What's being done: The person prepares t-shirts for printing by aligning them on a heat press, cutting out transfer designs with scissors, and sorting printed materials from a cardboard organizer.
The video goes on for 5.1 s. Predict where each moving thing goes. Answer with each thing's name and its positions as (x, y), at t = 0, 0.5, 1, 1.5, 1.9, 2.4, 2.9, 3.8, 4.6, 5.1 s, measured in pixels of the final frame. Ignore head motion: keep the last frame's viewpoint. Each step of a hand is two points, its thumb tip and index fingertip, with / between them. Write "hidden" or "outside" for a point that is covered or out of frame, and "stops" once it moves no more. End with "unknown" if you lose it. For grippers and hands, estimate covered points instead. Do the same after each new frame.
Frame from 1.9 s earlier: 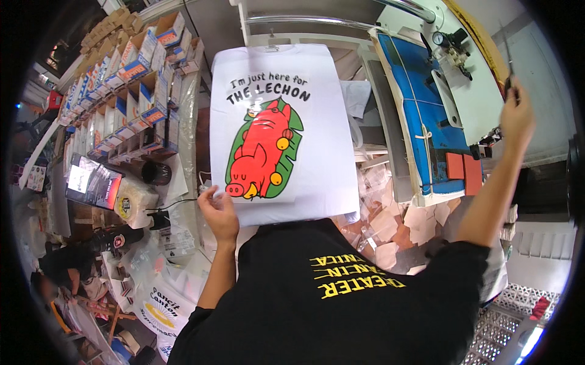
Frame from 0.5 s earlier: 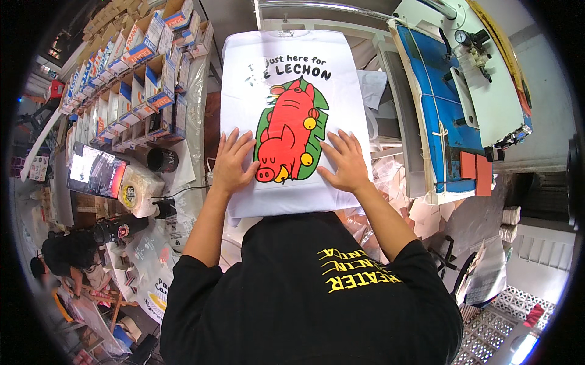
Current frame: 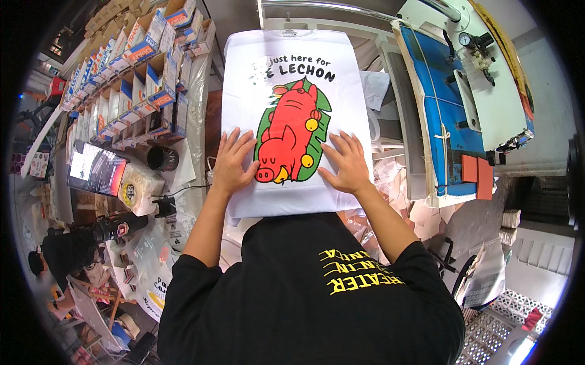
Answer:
left hand: (255, 163)/(254, 141) (255, 162)/(254, 141) (255, 163)/(255, 140) (255, 162)/(254, 141) (255, 163)/(255, 141) (222, 104)/(226, 108) (178, 95)/(194, 90) (182, 93)/(191, 85) (208, 124)/(208, 121) (256, 171)/(250, 157)
right hand: (322, 170)/(325, 146) (323, 170)/(325, 146) (322, 169)/(325, 145) (323, 169)/(326, 146) (323, 170)/(325, 146) (365, 103)/(359, 110) (400, 89)/(389, 81) (402, 91)/(393, 84) (374, 128)/(373, 139) (503, 147)/(503, 154)

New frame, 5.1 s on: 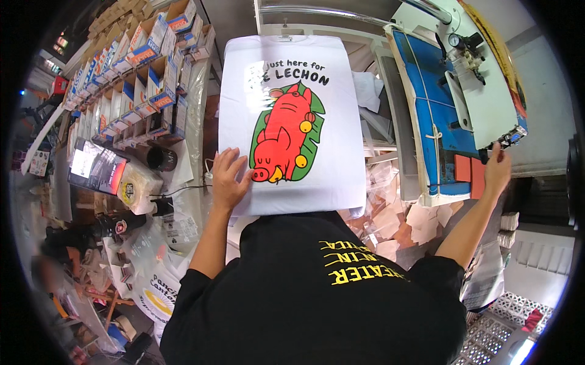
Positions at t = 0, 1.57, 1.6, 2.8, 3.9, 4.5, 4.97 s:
gray halo-halo print t-shirt: hidden hidden hidden outside outside outside (321, 360)
translucent transfer backing film: hidden hidden hidden outside outside outside (269, 269)
sliding heat press head with blue plate: (450, 108) (286, 103) (286, 99) hidden hidden hidden (296, 118)
left hand: (251, 172)/(245, 158) (229, 246)/(226, 240) (234, 250)/(231, 244) (340, 364)/outside (349, 354)/(347, 360) outside outside
right hand: (495, 145)/(496, 152) (288, 148)/(327, 97) (290, 147)/(329, 95) (321, 363)/(320, 363) outside outside (325, 248)/(328, 238)

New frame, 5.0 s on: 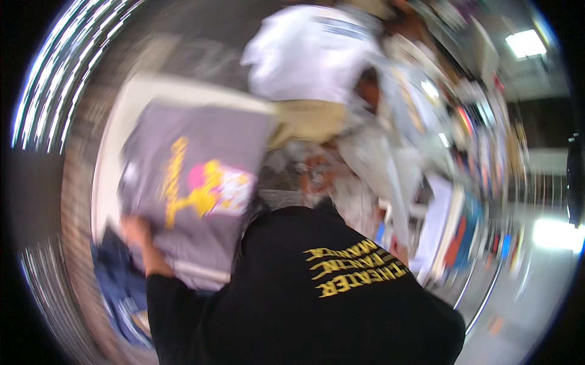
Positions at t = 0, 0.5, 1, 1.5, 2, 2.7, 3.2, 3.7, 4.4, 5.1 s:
gray halo-halo print t-shirt: (197, 182) (221, 159) (362, 185) (388, 239) (407, 307) (437, 316) (405, 296) (401, 297) (413, 306) (403, 301)
translucent transfer backing film: (388, 187) (403, 204) (406, 171) hidden hidden hidden hidden hidden hidden hidden
left hand: (142, 218)/(134, 218) (176, 156)/(166, 156) (331, 216)/(319, 208) (398, 254)/(396, 249) (430, 295)/(433, 296) (494, 287)/(496, 282) (466, 271)/(464, 270) (445, 298)/(449, 295) (416, 290)/(413, 284) (380, 259)/(374, 255)
right hand: (395, 239)/(396, 241) (387, 246)/(386, 243) (393, 171)/(389, 170) (367, 249)/(363, 241) (395, 328)/(399, 330) outside (430, 333)/(428, 334) (436, 317)/(436, 320) (407, 325)/(411, 329) (442, 295)/(444, 300)

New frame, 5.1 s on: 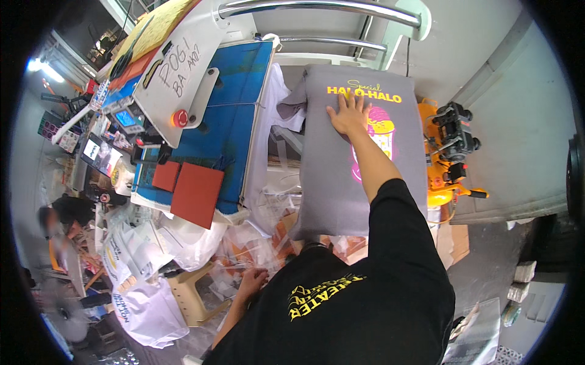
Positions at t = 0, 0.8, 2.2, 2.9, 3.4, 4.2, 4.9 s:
white lechon print t-shirt: (263, 141) (263, 141) (202, 147) (226, 144) (193, 161) (122, 364) outside
sliding heat press head with blue plate: (197, 114) (199, 102) (376, 95) (381, 112) (331, 117) stops
left hand: (267, 272)/(267, 272) (163, 144)/(152, 150) (161, 217)/(162, 213) (168, 189)/(184, 188) (133, 195)/(137, 194) outside outside
right hand: (329, 109)/(343, 94) (302, 241)/(299, 231) (457, 123)/(481, 126) (465, 136)/(484, 136) (262, 196)/(273, 186) unknown

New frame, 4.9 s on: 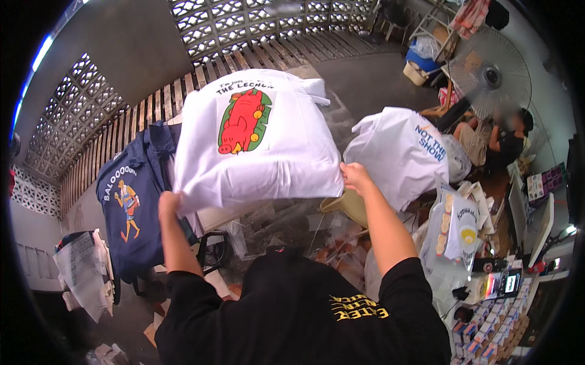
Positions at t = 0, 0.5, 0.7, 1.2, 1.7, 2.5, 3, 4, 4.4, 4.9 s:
white lechon print t-shirt: (256, 137) (292, 153) (321, 151) (321, 151) (321, 151) (321, 151) hidden hidden hidden hidden
Pancit Canton transfer sheet: (464, 233) (464, 233) (464, 233) (469, 235) (489, 243) (466, 247) stops
plain white t-shirt: hidden hidden hidden (458, 269) (467, 249) (443, 340) outside (372, 353) outside outside
left hand: (196, 182)/(189, 181) (275, 181)/(263, 173) (348, 204)/(351, 190) (475, 257)/(476, 254) (497, 243)/(498, 241) (443, 327)/(452, 331) (368, 358)/(367, 362) (387, 362)/(391, 361) (448, 337)/(445, 341) outside
right hand: (356, 170)/(359, 170) (344, 327)/(345, 329) (310, 343)/(306, 345) (390, 333)/(388, 331) (453, 250)/(446, 254) (427, 363)/(431, 364) (341, 364)/outside (336, 346)/(340, 346) outside outside

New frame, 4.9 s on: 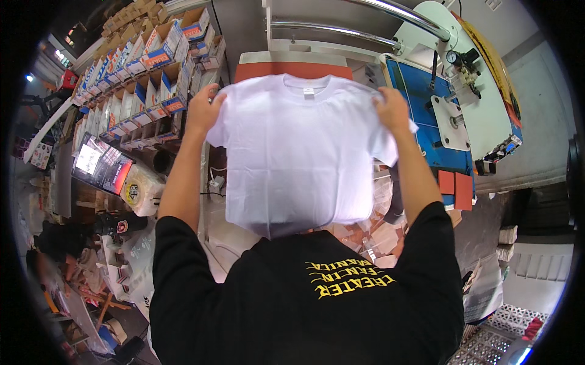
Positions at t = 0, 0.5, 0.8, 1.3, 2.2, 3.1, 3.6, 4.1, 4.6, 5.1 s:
plain white t-shirt: (300, 153) (297, 159) (297, 167) (299, 174) (301, 162) (294, 183) (303, 158) (294, 161) (296, 163) (296, 184)
small red silicone pad: (446, 182) (446, 182) (446, 182) (446, 182) (296, 185) (272, 60) (272, 60) (272, 60) (272, 60) hidden
left hand: (220, 97)/(212, 94) (231, 162)/(225, 167) (219, 186)/(217, 189) (217, 204)/(217, 201) (288, 169)/(293, 155) (220, 163)/(215, 158) (216, 113)/(210, 114) (249, 85)/(244, 82) (229, 201)/(225, 201) (229, 236)/(227, 234)
right hand: (374, 99)/(384, 94) (368, 164)/(371, 168) (373, 170)/(375, 172) (376, 192)/(379, 191) (298, 193)/(297, 185) (382, 162)/(384, 157) (406, 122)/(409, 128) (347, 123)/(353, 114) (366, 211)/(373, 215) (367, 236)/(370, 235)

